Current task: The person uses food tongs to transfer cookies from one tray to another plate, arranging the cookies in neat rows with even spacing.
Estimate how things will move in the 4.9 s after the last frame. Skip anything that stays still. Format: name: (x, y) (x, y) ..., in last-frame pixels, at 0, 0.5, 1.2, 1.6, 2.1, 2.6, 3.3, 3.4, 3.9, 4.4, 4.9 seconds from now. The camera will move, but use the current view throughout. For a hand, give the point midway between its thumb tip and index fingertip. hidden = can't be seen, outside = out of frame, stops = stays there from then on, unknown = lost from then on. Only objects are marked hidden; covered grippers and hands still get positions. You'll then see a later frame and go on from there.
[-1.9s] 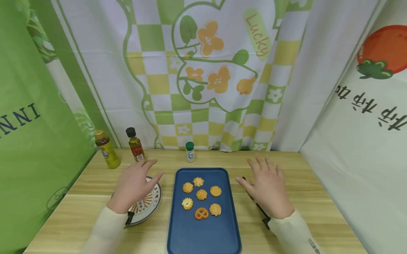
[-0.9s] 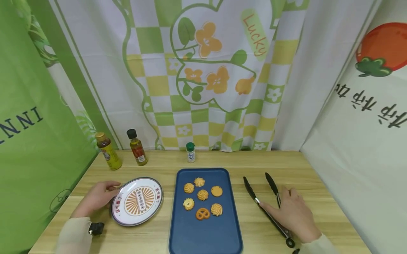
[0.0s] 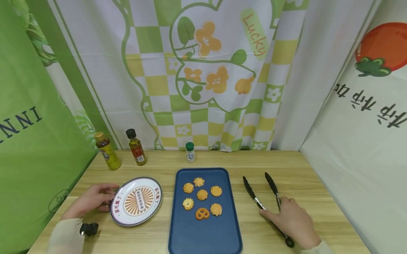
black and steel food tongs: (270, 207) (269, 206) (265, 203) (258, 200) (245, 197) (232, 197) (215, 199) (214, 200) (210, 198) stops
right hand: (273, 204) (272, 206) (268, 203) (260, 200) (248, 196) (234, 196) (221, 202) stops

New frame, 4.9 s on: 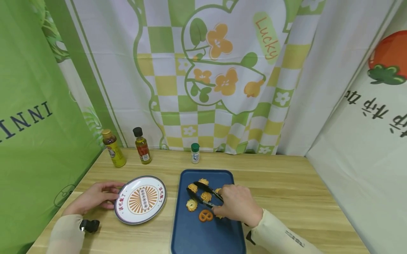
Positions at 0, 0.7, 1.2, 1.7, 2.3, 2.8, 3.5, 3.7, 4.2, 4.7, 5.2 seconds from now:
black and steel food tongs: (216, 200) (215, 199) (214, 200) (212, 197) (201, 196) (192, 194) (164, 197) (161, 196) (158, 196) (159, 197) (162, 198)
round swirl cookie: (193, 188) (191, 187) (191, 186) (188, 184) (178, 184) (169, 182) (143, 188) stops
right hand: (223, 205) (216, 202) (218, 205) (213, 197) (205, 198) (193, 193) (169, 199) (166, 199) (164, 201) (166, 202) (168, 201)

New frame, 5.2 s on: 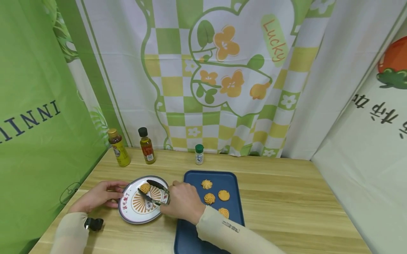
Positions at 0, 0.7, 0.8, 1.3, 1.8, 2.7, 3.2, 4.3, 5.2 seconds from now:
black and steel food tongs: (165, 198) (188, 196) (192, 195) (206, 194) (223, 198) (227, 200) (228, 200) (225, 198) (216, 196)
flower-shaped cookie: (207, 184) (207, 184) (207, 184) (207, 184) (207, 184) (207, 184) (207, 184) (206, 183) (195, 181)
right hand: (171, 202) (191, 195) (194, 195) (209, 193) (225, 198) (231, 199) (230, 199) (227, 198) (218, 195)

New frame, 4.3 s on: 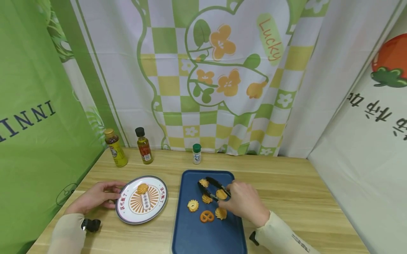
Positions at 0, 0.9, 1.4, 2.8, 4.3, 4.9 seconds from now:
black and steel food tongs: (223, 197) (214, 195) (202, 195) (175, 200) (179, 198) (199, 200)
flower-shaped cookie: (203, 183) (193, 180) (181, 182) (154, 188) stops
right hand: (224, 197) (215, 195) (204, 194) (178, 198) (183, 199) (202, 200)

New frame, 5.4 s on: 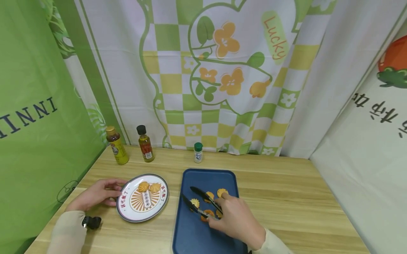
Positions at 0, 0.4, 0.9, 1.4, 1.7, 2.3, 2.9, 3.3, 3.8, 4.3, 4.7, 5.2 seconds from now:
black and steel food tongs: (213, 212) (216, 221) (220, 223) (220, 222) (220, 222) (215, 219) (204, 217) (190, 213) (173, 213) (159, 206) (151, 205) (151, 207)
pale ridged ring cookie: (194, 204) (194, 204) (195, 204) (195, 204) (195, 204) (190, 202) (177, 198) (163, 196) (148, 198) (136, 195) (129, 196) (130, 197)
right hand: (214, 210) (216, 220) (221, 223) (222, 223) (222, 222) (216, 220) (205, 218) (193, 215) (178, 213) (166, 211) (159, 211) (159, 212)

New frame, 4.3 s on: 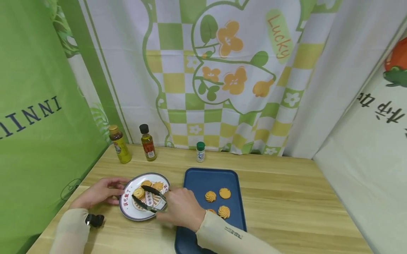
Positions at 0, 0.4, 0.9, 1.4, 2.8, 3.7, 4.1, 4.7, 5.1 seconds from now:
black and steel food tongs: (162, 205) (154, 204) (154, 206) (158, 205) (193, 207) (220, 213) (231, 211) stops
right hand: (168, 210) (162, 210) (161, 211) (164, 211) (195, 207) (221, 212) (233, 212) (236, 215) (236, 215)

